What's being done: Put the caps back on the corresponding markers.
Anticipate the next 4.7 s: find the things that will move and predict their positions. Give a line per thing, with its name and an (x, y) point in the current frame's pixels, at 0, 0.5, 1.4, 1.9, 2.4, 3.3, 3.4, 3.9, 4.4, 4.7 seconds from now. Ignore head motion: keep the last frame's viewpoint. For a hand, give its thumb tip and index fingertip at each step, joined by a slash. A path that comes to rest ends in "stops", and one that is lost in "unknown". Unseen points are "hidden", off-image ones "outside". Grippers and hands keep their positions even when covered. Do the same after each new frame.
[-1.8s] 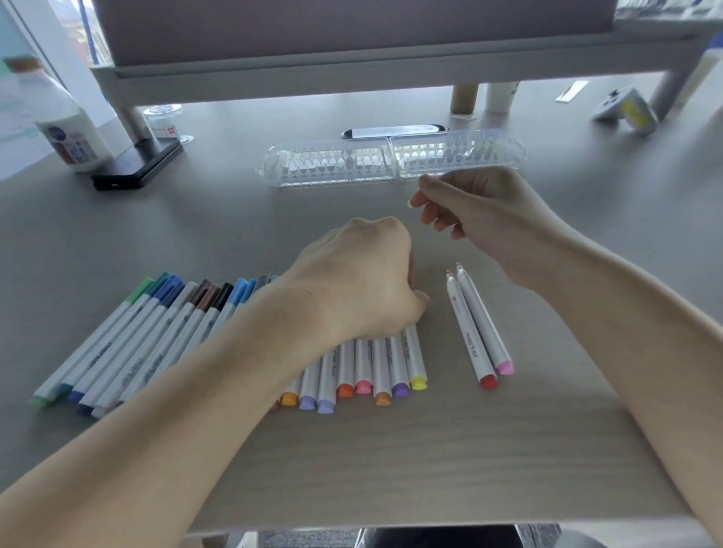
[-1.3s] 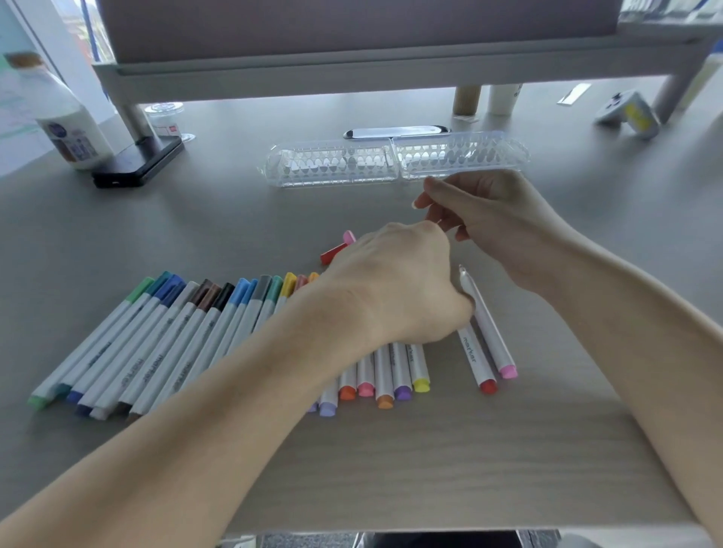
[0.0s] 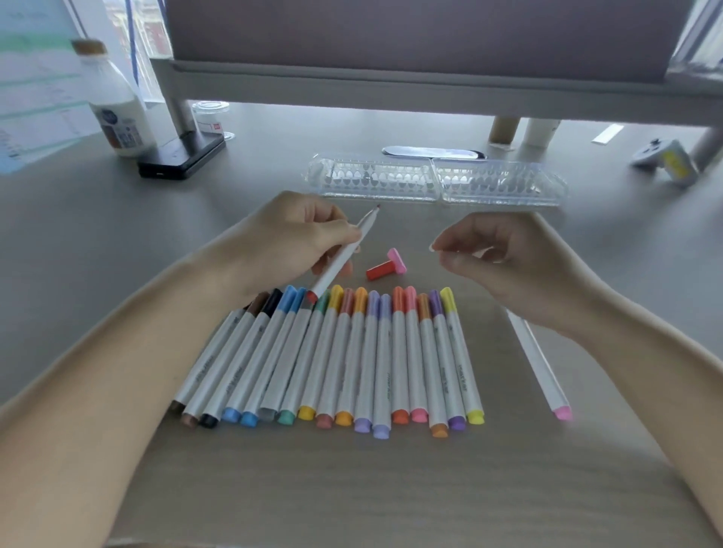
white marker with red end: (342, 255) (325, 230) (369, 240) (374, 250) (382, 242) (495, 385) (494, 384) (478, 361) stops
red marker cap: (380, 270) (372, 269) (447, 243) (430, 252) (442, 234) hidden hidden hidden hidden (461, 301)
white marker with pink end: (537, 359) (537, 359) (537, 359) (537, 359) (537, 359) (537, 359) (537, 359) (541, 368) (500, 320) (376, 245)
left hand: (354, 227)/(358, 253) (340, 196)/(347, 229) (382, 238)/(381, 241) (392, 250)/(396, 251) (402, 242)/(404, 252) (504, 325)/(477, 325) (501, 325)/(476, 327) (558, 311)/(511, 313) (526, 274)/(480, 308) (385, 220)/(356, 256)
right hand: (441, 256)/(435, 252) (368, 274)/(357, 266) (462, 241)/(457, 237) (444, 261)/(440, 251) (454, 236)/(446, 231) (506, 199)/(489, 220) (503, 201)/(487, 222) (504, 200)/(487, 222) (525, 189)/(506, 211) (479, 232)/(475, 243)

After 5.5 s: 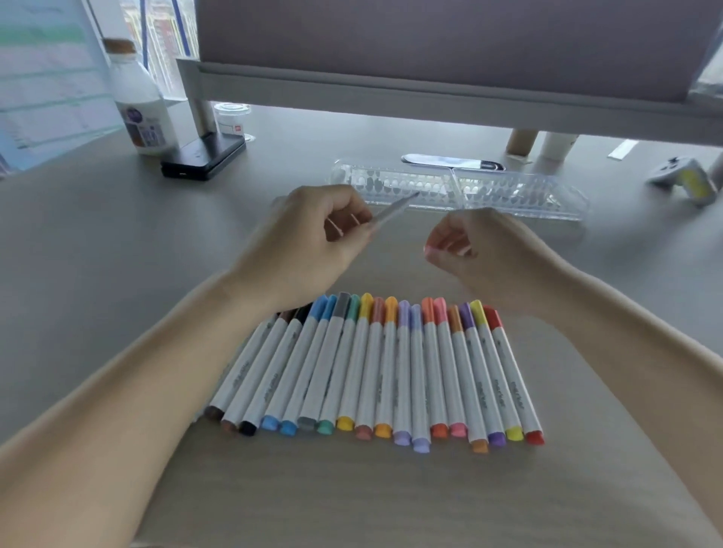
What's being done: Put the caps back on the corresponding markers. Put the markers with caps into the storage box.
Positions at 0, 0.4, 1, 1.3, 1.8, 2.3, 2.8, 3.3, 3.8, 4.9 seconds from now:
white marker with pink end: (382, 216) (395, 245) (397, 253) (397, 256) (553, 296) (535, 392) stops
pink marker cap: (429, 251) (462, 262) (444, 263) (442, 264) (536, 238) (508, 318) stops
clear plastic storage box: (458, 190) (458, 190) (458, 190) (458, 190) (458, 190) (458, 190) (458, 190) (458, 190) (442, 199) (390, 252)
left hand: (373, 224)/(372, 233) (381, 246)/(386, 241) (399, 257)/(405, 253) (400, 260)/(407, 256) (413, 243)/(412, 259) (410, 267)/(408, 278) (401, 261)/(405, 268) (393, 217)/(405, 191) (379, 202)/(393, 194) (292, 258)/(307, 275)
right hand: (427, 251)/(428, 251) (460, 268)/(459, 258) (441, 270)/(444, 254) (441, 272)/(446, 252) (533, 213)/(520, 231) (495, 288)/(507, 302) (515, 257)/(507, 265) (483, 233)/(489, 204) (481, 218)/(469, 216) (438, 279)/(401, 282)

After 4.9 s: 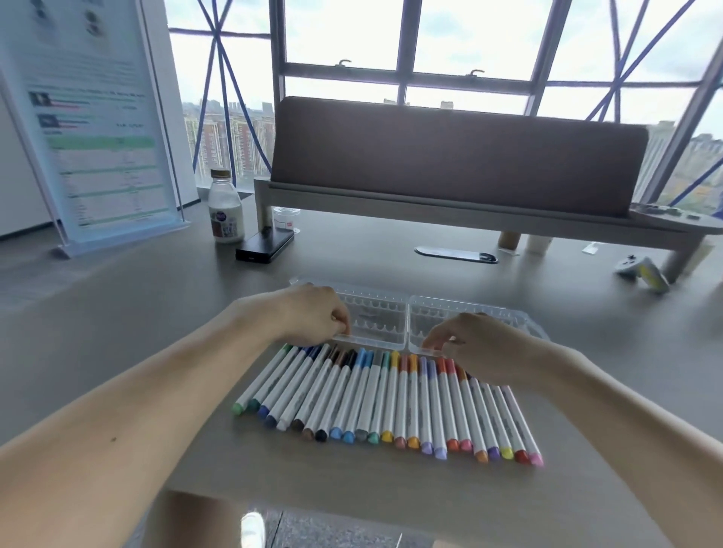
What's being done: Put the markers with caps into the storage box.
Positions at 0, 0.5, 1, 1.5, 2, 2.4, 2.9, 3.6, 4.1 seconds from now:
clear plastic storage box: (409, 322) (406, 325) (392, 329) stops
black-capped marker: (336, 395) (336, 395) (336, 395) (336, 395) (324, 390) (328, 388) (318, 296) (298, 298) (288, 307)
left hand: (343, 322)/(351, 335) (338, 328)/(347, 342) (296, 290)/(309, 298) (300, 301)/(305, 303) (296, 301)/(303, 304) (292, 295)/(301, 299) (291, 298)/(298, 297) (303, 314)/(306, 261) (301, 313)/(306, 290)
right hand: (447, 341)/(420, 343) (444, 346)/(416, 349) (366, 342)/(379, 352) (336, 359)/(361, 365) (330, 350)/(362, 345) (329, 350)/(363, 349) (332, 269)/(327, 282) (290, 279)/(303, 296) (289, 298)/(302, 310)

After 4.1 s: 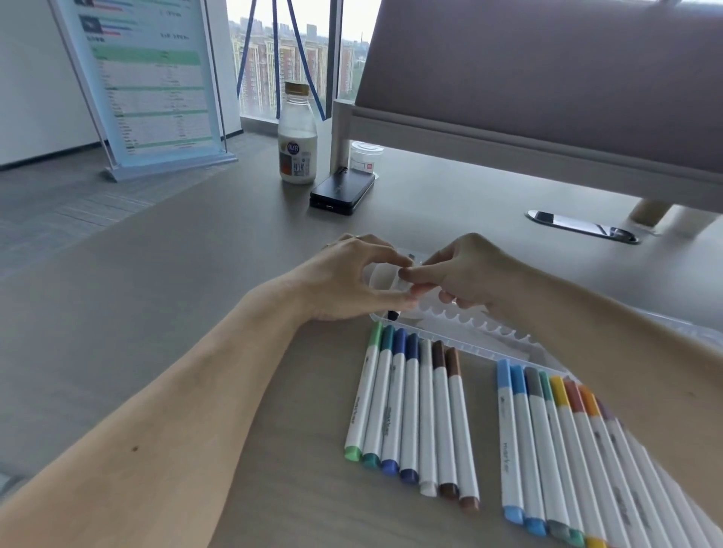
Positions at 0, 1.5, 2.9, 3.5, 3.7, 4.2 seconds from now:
dark brown-capped marker: (443, 418) (440, 417) (442, 275) (420, 282) (415, 287) (414, 287)
left hand: (422, 298)/(417, 262) (413, 298)/(418, 270) (408, 280)/(415, 264) (433, 297)/(434, 236) (426, 302)/(430, 251) (429, 305)/(427, 255)
right hand: (397, 271)/(411, 290) (427, 347)/(452, 366) (448, 259)/(439, 261) (404, 251)/(426, 283) (398, 260)/(424, 289) (409, 288)/(431, 309)

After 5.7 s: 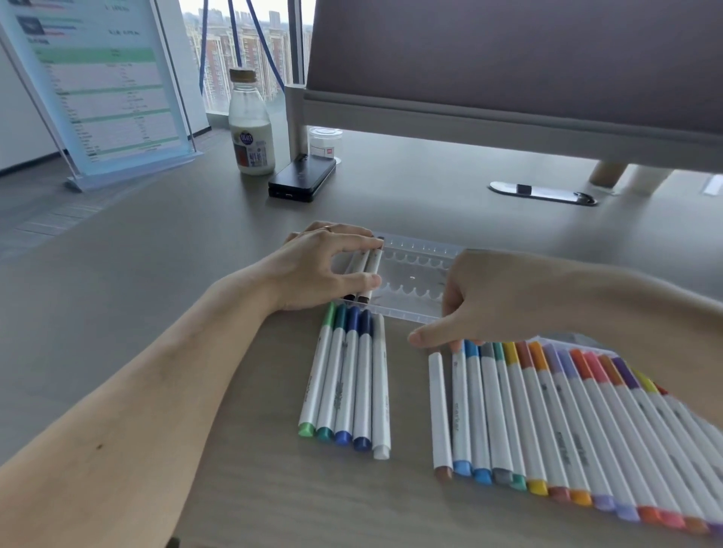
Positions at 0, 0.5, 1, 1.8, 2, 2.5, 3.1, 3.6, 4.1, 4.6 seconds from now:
brown-capped marker: (439, 401) (424, 356) (407, 257) (384, 268) stops
left hand: (382, 276)/(385, 240) (383, 276)/(386, 240) (382, 274)/(386, 239) (394, 282)/(394, 231) (393, 281)/(392, 235) (395, 280)/(392, 237) (396, 283)/(393, 241) (398, 284)/(395, 241) (396, 276)/(395, 244) (395, 276)/(392, 242)
right hand: (399, 332)/(453, 355) (393, 295)/(417, 324) (409, 235)/(402, 246) (381, 259)/(389, 264) (380, 260)/(390, 262) (375, 261)/(395, 247) (379, 263)/(397, 247) (441, 282)/(472, 304) (478, 326)/(515, 349) (412, 313)/(448, 340)

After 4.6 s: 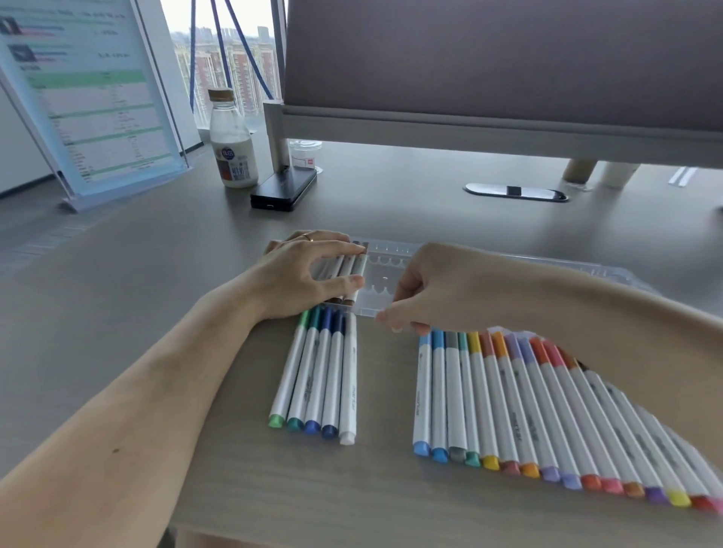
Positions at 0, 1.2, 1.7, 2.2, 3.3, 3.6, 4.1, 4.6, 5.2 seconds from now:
dark gray-capped marker: (454, 393) (438, 389) (392, 265) (370, 263) (367, 274) stops
light gray-capped marker: (349, 377) (349, 377) (349, 377) (349, 377) (349, 377) (349, 377) (351, 379) (365, 379) (390, 258)
left hand: (363, 277)/(365, 246) (363, 277)/(363, 246) (362, 276)/(365, 246) (368, 278)/(366, 228) (373, 286)/(375, 253) stops
right hand: (377, 310)/(411, 333) (416, 335)/(455, 339) (396, 222)/(398, 250) (367, 231)/(381, 257) (354, 276)/(376, 287) (359, 267)/(378, 274) (346, 330)/(382, 336) (352, 327)/(394, 326) (389, 247)/(387, 255)

